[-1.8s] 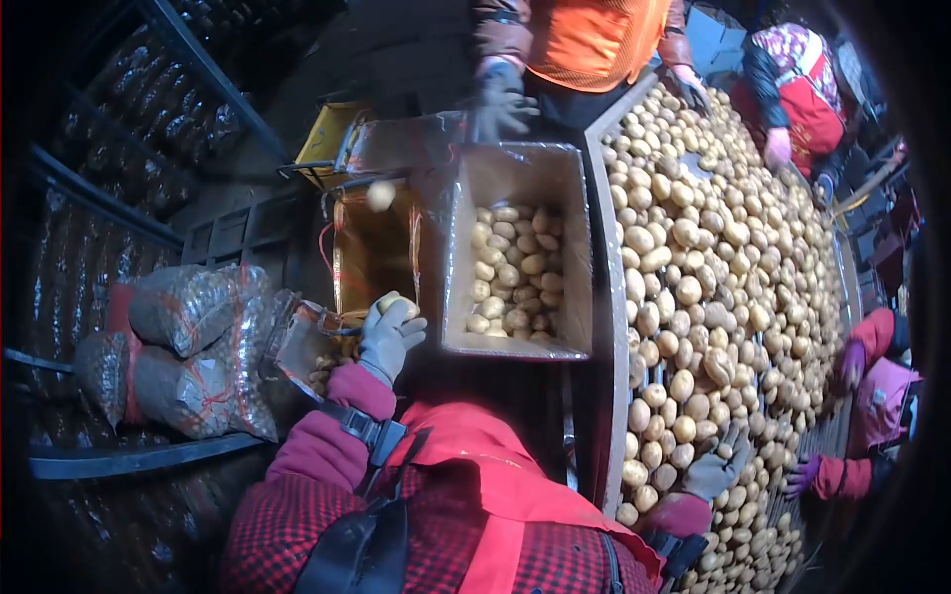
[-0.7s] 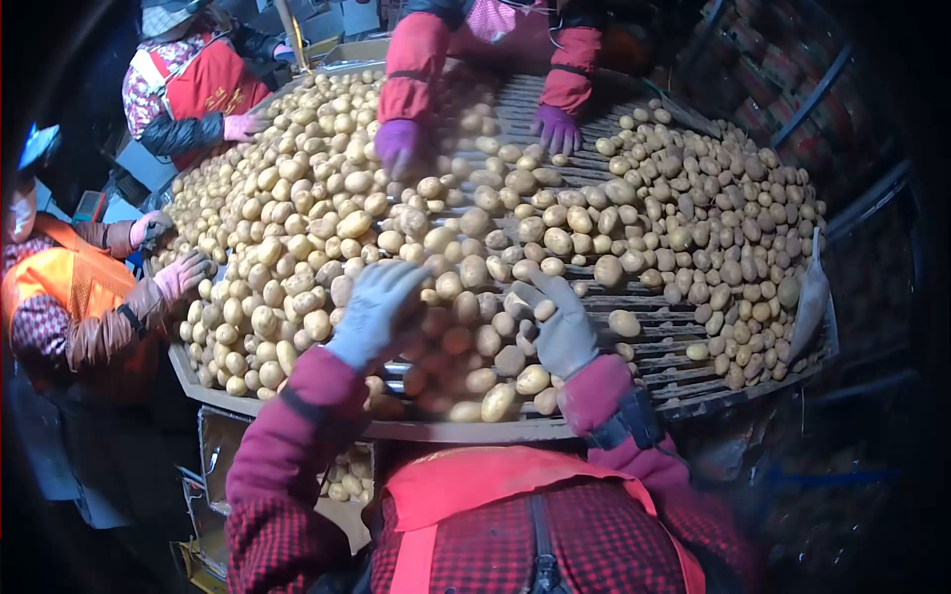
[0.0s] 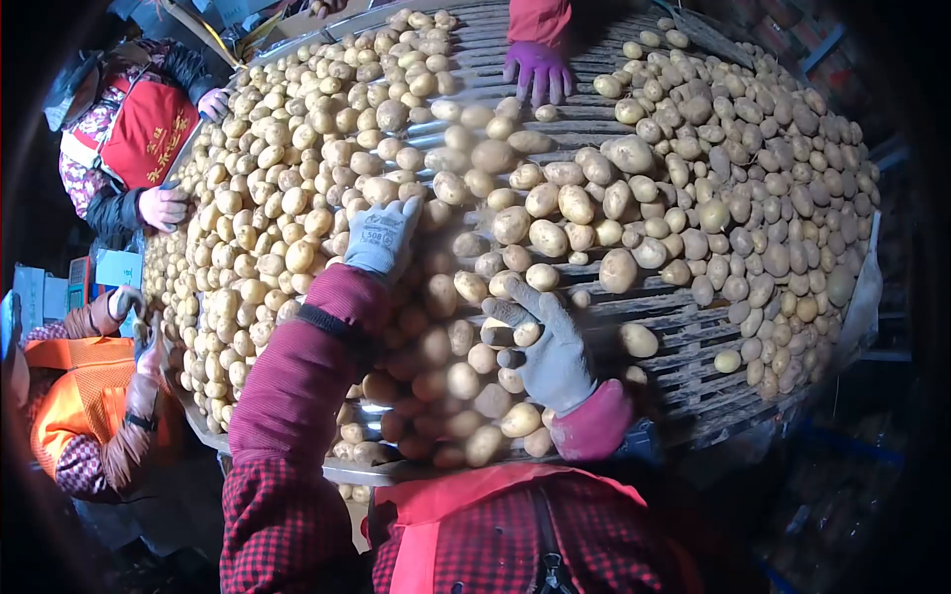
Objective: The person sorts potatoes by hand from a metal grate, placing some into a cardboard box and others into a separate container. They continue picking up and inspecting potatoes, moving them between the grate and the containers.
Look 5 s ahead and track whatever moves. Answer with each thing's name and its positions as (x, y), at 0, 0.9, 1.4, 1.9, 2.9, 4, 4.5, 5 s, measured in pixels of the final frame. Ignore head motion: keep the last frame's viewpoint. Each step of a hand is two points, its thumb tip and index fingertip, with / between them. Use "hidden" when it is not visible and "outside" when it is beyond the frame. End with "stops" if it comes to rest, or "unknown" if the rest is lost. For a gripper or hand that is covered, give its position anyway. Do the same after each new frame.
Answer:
handful of small potatoes: (520, 330) (521, 321) (522, 323) (516, 321) (517, 335) (516, 348) (510, 347) (488, 354)
left hand: (410, 231)/(415, 201) (396, 269)/(400, 237) (357, 152)/(351, 139) (342, 161)/(342, 154) (297, 315)/(292, 297) (347, 218)/(351, 196) (340, 205)/(333, 205) (240, 395)/(245, 364)
right hand: (543, 305)/(504, 286) (553, 293)/(511, 285) (544, 297)/(508, 294) (544, 296)/(504, 294) (535, 330)/(509, 303) (519, 335)/(495, 318) (541, 317)/(499, 306) (490, 339)/(467, 311)

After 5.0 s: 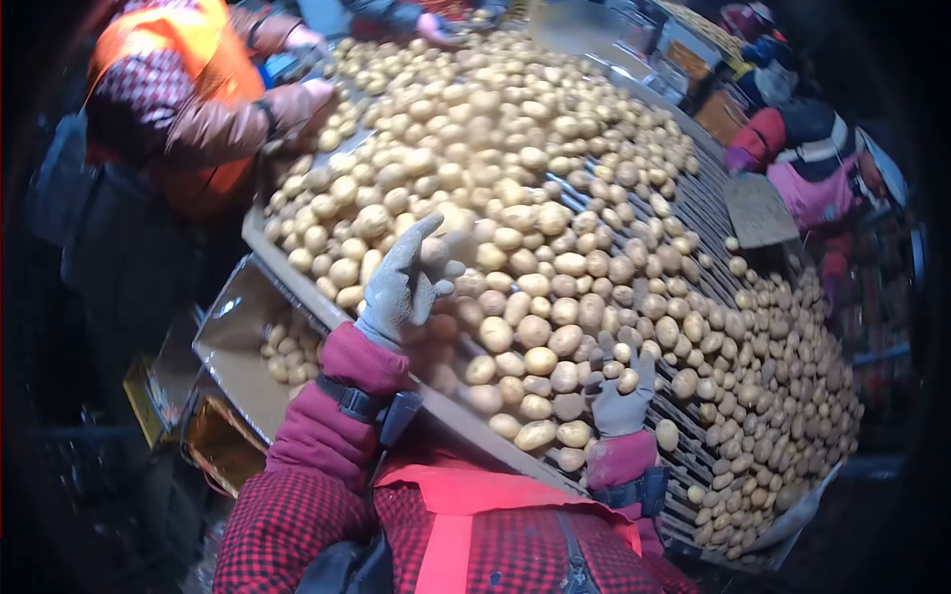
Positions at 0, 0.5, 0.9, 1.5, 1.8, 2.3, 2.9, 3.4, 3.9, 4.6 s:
handful of small potatoes: (621, 368) (533, 353) (427, 372) (393, 378) (436, 409) (651, 458) (652, 461) (675, 491) (683, 477) (678, 467)
small brownish potato: (432, 275) (281, 368) (255, 476) hidden hidden hidden hidden hidden hidden hidden
left hand: (417, 235)/(436, 218) (279, 369)/(281, 344) (235, 473)/(250, 457) (272, 549)/(257, 545) (250, 455)/(227, 441) (548, 449)/(585, 435) (461, 301)/(484, 283) (603, 499)/(627, 493) (565, 401)/(577, 394) (663, 446)/(680, 436)
right hand: (637, 359)/(626, 333) (536, 341)/(527, 302) (427, 354)/(406, 330) (392, 345)/(365, 345) (439, 418)/(418, 376) (679, 457)/(663, 425) (681, 464)/(670, 433) (698, 496)/(695, 468) (708, 482)/(702, 454) (705, 471)/(691, 440)

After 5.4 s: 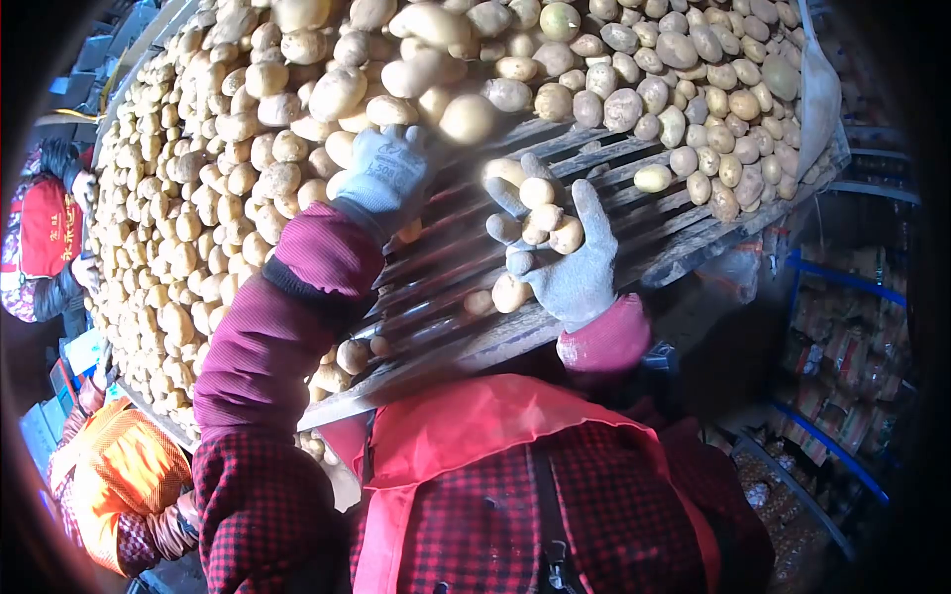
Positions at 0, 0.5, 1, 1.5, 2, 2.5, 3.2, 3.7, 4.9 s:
handful of small potatoes: (547, 217) (543, 222) (547, 233) (546, 226) (598, 222) (654, 220) (558, 236) (449, 253) (454, 227)
left hand: (418, 183)/(421, 160) (415, 202)/(422, 184) (458, 297)/(465, 244) (466, 312)/(464, 293) (507, 268)/(521, 218) (469, 272)/(478, 241) (461, 316)/(475, 286) (371, 355)/(369, 317) (452, 319)/(463, 303)
right hand: (588, 182)/(525, 162) (584, 182)/(511, 179) (589, 191)/(529, 179) (585, 188)/(528, 172) (642, 192)/(591, 163) (695, 204)/(657, 167) (604, 186)/(539, 176) (470, 187)/(430, 229) (472, 170)/(450, 195)

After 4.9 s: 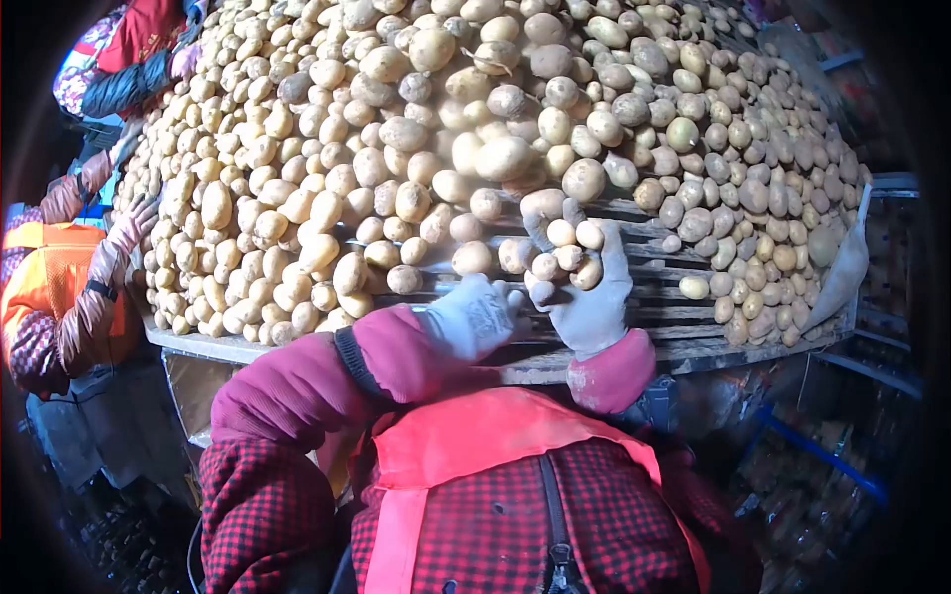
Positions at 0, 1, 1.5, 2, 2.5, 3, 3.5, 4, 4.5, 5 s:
handful of small potatoes: (568, 252) (321, 306) (238, 431) (177, 491) hidden hidden hidden hidden hidden hidden
left hand: (499, 330)/(514, 321) (359, 370)/(325, 346) (280, 484)/(258, 478) (294, 510)/(273, 506) (242, 446)/(225, 430) (288, 335)/(263, 306) (290, 323)/(264, 293) (220, 228)/(196, 202) (224, 190)/(209, 171) (231, 210)/(211, 150)
right hand: (600, 217)/(575, 226) (326, 265)/(300, 271) (220, 397)/(226, 401) (160, 468)/(175, 463) (173, 370)/(185, 344) (447, 238)/(464, 173) (361, 219)/(356, 146) (335, 173)/(329, 113) (317, 155)/(322, 104) (255, 147)/(250, 164)

